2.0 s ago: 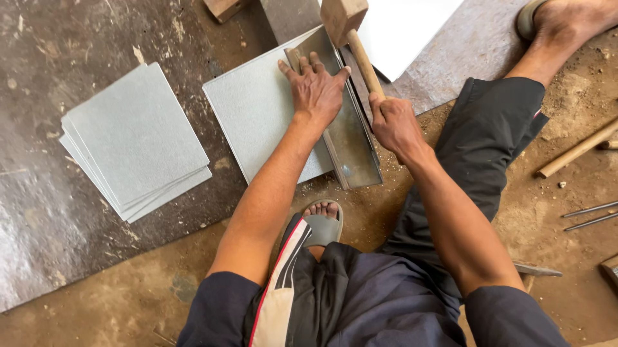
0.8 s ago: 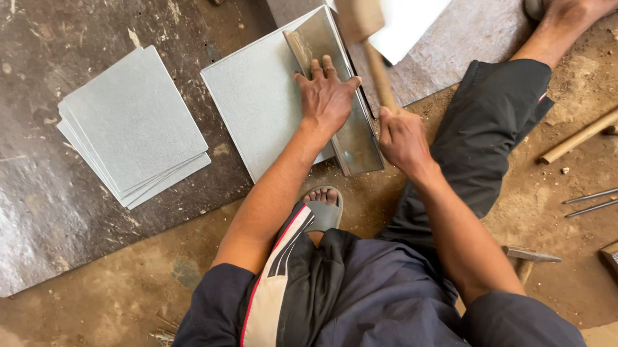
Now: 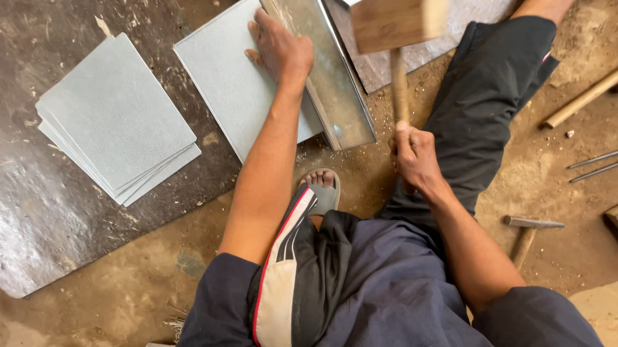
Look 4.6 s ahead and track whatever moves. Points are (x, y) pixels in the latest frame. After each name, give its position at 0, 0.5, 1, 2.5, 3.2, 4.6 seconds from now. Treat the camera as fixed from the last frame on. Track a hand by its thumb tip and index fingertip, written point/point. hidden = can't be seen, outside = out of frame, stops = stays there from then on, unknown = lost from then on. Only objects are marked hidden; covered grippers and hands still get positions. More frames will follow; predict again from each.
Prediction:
wooden mallet: (397, 56) (388, 107) (388, 122) (459, 50) (413, 68) (414, 68)
steel angle bar: (323, 67) hidden hidden (353, 66) (259, 90) (233, 193)
square metal sheet: (249, 69) hidden hidden (284, 68) (301, 58) (100, 114)
right hand: (400, 121)/(396, 150) (402, 164)/(402, 184) (399, 173)/(403, 190) (446, 114)/(425, 150) (401, 98)/(421, 77) (360, 141)/(356, 138)

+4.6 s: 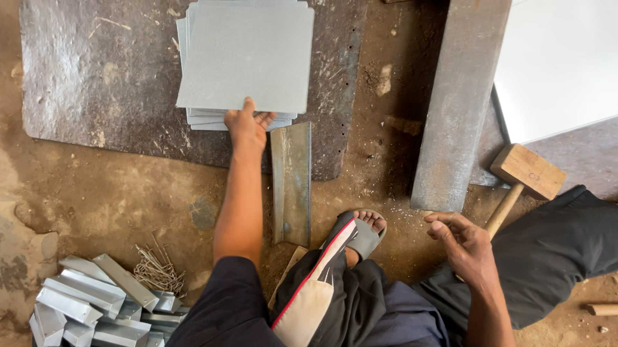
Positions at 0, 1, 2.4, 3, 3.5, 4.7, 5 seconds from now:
wooden mallet: (515, 193) (515, 193) (515, 193) (515, 193) (515, 193) (545, 173) (491, 199)
steel angle bar: (291, 183) (291, 183) (291, 183) (315, 134) (446, 132) (449, 132) (456, 123)
square metal sheet: (570, 53) (556, 87) (410, 109) (410, 109) (397, 104) (396, 102) (399, 89)
left hand: (250, 97)/(248, 105) (228, 154)/(223, 147) (283, 161)/(253, 142) (290, 137)/(284, 127) (429, 115)/(426, 66) (481, 114)/(476, 103) (478, 106)/(473, 107)
right hand: (435, 223)/(430, 217) (501, 138)/(506, 142) (461, 156)/(477, 131) (462, 153)/(470, 130) (461, 153)/(464, 162) (498, 210)/(487, 225) (514, 144)/(499, 159)

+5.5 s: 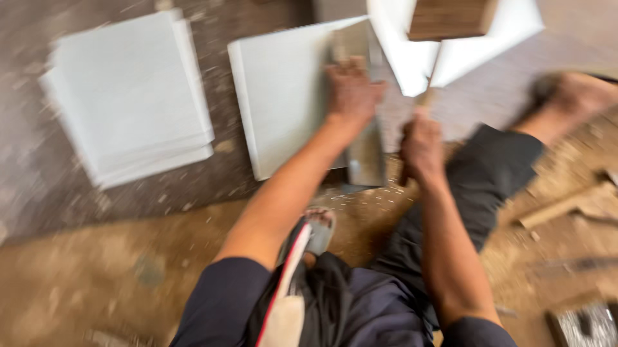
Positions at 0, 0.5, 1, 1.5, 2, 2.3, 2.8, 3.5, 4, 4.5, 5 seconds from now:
wooden mallet: (439, 48) (428, 40) (434, 58) (415, 66) (391, 68) (430, 87) (428, 137) (423, 135) (416, 100) (450, 134) (411, 133)
left hand: (378, 88)/(378, 82) (369, 92)/(373, 90) (372, 95)/(381, 91) (373, 95)/(375, 94) (350, 87)/(368, 60) (338, 93)/(320, 62) (337, 90)/(318, 58) (339, 91)/(322, 62) (340, 92)/(318, 56) (349, 100)/(324, 62) (333, 117)/(317, 82)
right hand: (415, 111)/(408, 137) (406, 98)/(399, 131) (411, 113)/(404, 144) (402, 124)/(402, 148) (395, 118)/(400, 143) (407, 147)/(398, 168) (411, 187)/(402, 213) (410, 189)/(407, 208) (407, 159)/(405, 178) (438, 185)/(416, 210) (412, 192)/(404, 210)

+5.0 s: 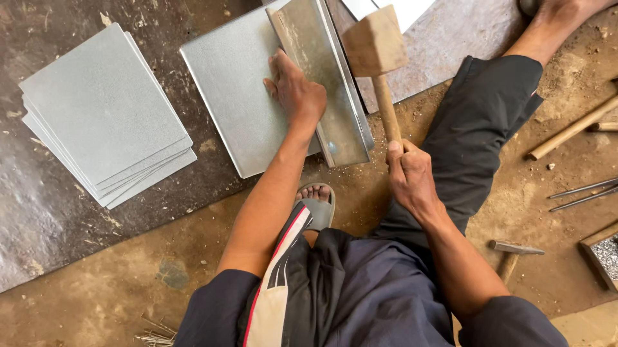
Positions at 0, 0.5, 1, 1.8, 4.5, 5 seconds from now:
wooden mallet: (380, 81) (370, 69) (366, 118) (385, 59) (391, 129) (429, 112)
steel angle bar: (323, 82) (326, 79) (326, 71) (314, 61) hidden (324, 63)
square metal sheet: (261, 83) (264, 79) (265, 83) (271, 81) hidden (269, 66)
left hand: (304, 86)/(277, 53) (310, 83)/(276, 48) (310, 69)/(281, 47) (288, 56)/(255, 13) unknown
right hand: (395, 143)/(393, 163) (391, 124)/(396, 147) (402, 148)/(403, 181) (363, 116)/(377, 127) (397, 169)/(398, 184) (423, 156)/(410, 185)

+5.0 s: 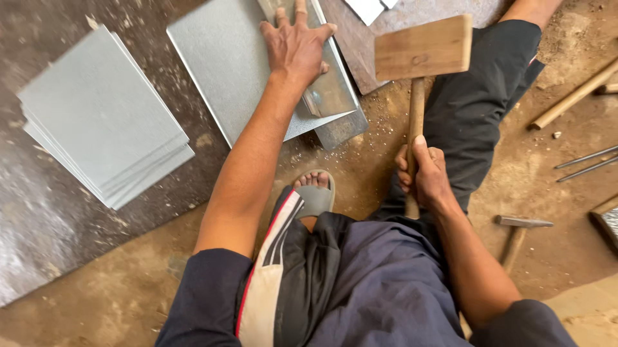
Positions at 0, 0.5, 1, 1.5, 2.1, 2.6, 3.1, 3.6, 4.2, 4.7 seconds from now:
wooden mallet: (418, 85) (374, 105) (404, 71) (404, 71) (404, 71) (404, 71) (404, 71) (404, 69) outside outside
steel angle bar: (311, 46) (299, 45) (288, 42) (224, 68) (225, 90) (306, 82) (320, 78) (315, 73) stops
square metal sheet: (256, 54) (262, 66) (267, 68) (332, 50) (305, 59) (256, 84) (257, 79) (252, 75) stops
left hand: (325, 67)/(332, 25) (287, 52)/(251, 23) (278, 71)/(256, 15) (237, 114)/(196, 67) (237, 131)/(199, 87) (298, 88)/(253, 62) (306, 47)/outside (325, 62)/(334, 47) (318, 57)/(331, 45) (321, 57)/(332, 46)
right hand: (418, 133)/(407, 164) (398, 143)/(396, 174) (343, 65)/(349, 66) (395, 89)/(407, 90) (375, 61)/(371, 34) (336, 65)/(335, 39) (326, 84)/(340, 71) (392, 113)/(393, 132) (358, 66)/(364, 89) (354, 53)/(363, 81)

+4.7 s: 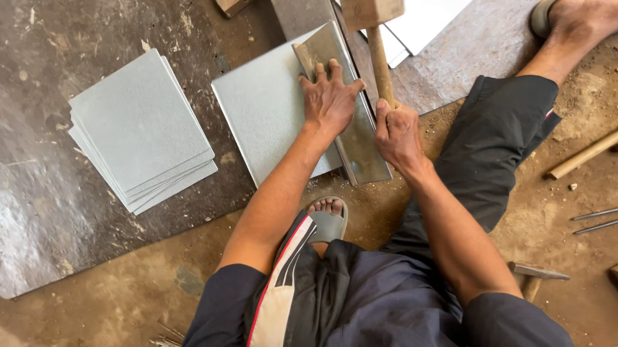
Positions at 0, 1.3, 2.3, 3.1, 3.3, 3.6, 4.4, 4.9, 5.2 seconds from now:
wooden mallet: (374, 37) (368, 62) (414, 137) (411, 144) (396, 114) (409, 98) (452, 112) (432, 121) (435, 122)
steel angle bar: (345, 106) (347, 109) (339, 111) (344, 110) (342, 101) (340, 99) (360, 104) (342, 111) (343, 125)
square metal sheet: (284, 104) (286, 109) (269, 100) (271, 99) (273, 96) (274, 96) (300, 102) (304, 103) (307, 102)
left hand: (348, 94)/(360, 85) (341, 86)/(333, 59) (310, 79)/(292, 55) (314, 78)/(288, 48) (316, 76)/(289, 48) (316, 76)/(290, 50) (343, 88)/(309, 62) (325, 113)/(305, 70) (325, 121)/(324, 72)
right hand: (380, 94)/(386, 120) (384, 112)/(394, 133) (410, 189)/(408, 210) (405, 186)/(406, 200) (405, 172)/(409, 191) (404, 151)/(406, 169) (447, 163)/(428, 195) (414, 174)/(423, 196) (381, 55)/(395, 69)

